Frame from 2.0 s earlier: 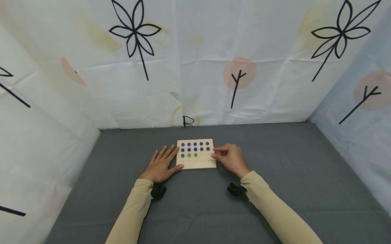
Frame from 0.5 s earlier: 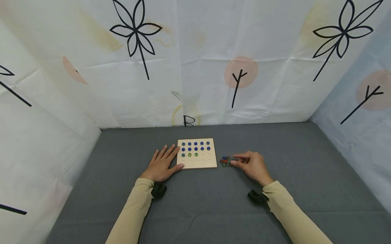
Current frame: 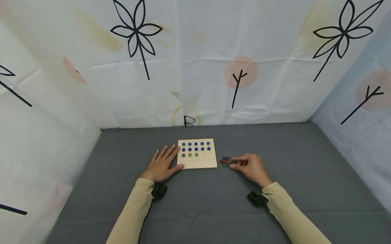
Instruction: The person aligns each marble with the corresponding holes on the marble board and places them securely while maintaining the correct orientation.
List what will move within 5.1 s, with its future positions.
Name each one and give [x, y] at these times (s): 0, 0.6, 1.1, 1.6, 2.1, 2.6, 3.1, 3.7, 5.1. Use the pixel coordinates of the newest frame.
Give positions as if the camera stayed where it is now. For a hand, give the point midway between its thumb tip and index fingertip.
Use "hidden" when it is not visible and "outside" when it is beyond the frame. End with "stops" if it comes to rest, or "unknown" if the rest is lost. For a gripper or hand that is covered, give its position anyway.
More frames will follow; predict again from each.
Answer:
red glass marble: [231, 163] [231, 164] [232, 163] [231, 161] [226, 159] [216, 155] [210, 151] [206, 150] [204, 154]
right hand: [232, 164] [231, 165] [231, 166] [231, 163] [225, 161] [215, 157] [208, 154] [204, 152] [202, 156]

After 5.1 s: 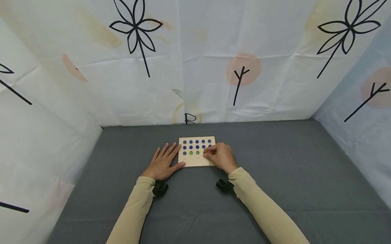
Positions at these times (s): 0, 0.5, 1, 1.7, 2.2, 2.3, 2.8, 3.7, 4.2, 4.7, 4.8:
right hand: [203, 154] [202, 153] [202, 153] [204, 152] [211, 152] [213, 152] [221, 153] [230, 155] stops

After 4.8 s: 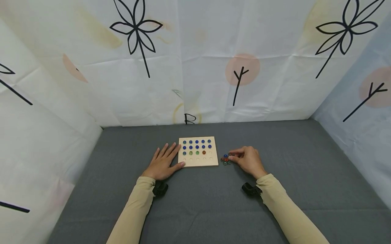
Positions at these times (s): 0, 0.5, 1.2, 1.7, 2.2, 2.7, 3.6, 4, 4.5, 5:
amber-red glass marble: [230, 155] [228, 153] [215, 146] [213, 147] [212, 150] stops
right hand: [230, 156] [226, 154] [214, 148] [211, 148] [211, 152] [210, 153] [209, 152] [211, 151] [218, 151] [225, 153]

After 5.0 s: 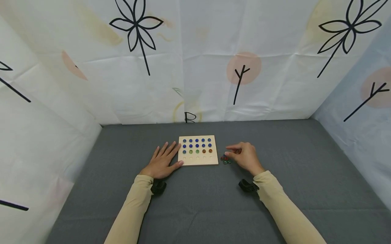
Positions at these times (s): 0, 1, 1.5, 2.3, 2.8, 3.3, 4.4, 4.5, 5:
green glass marble: [229, 162] [229, 162] [228, 161] [225, 157] [212, 154] [198, 155] [188, 158] stops
right hand: [225, 152] [228, 163] [228, 163] [224, 159] [210, 156] [196, 156] [185, 159] stops

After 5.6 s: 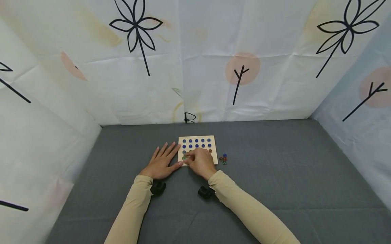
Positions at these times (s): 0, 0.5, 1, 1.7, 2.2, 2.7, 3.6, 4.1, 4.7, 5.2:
right hand: [182, 157] [186, 158] [195, 157] [211, 156] [219, 158] [224, 163] [224, 165] [224, 165] [224, 163] [218, 160]

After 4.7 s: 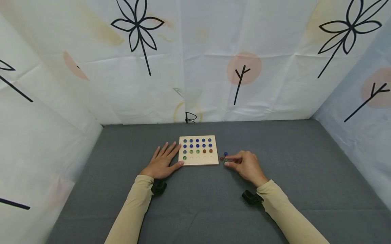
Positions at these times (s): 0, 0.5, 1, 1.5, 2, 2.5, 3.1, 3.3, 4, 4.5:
green glass marble: [226, 160] [220, 158] [207, 156] [197, 154] [193, 158] stops
right hand: [225, 163] [219, 160] [204, 157] [194, 156] [191, 158] [191, 159] [189, 157] [189, 157] [190, 158] [195, 158]

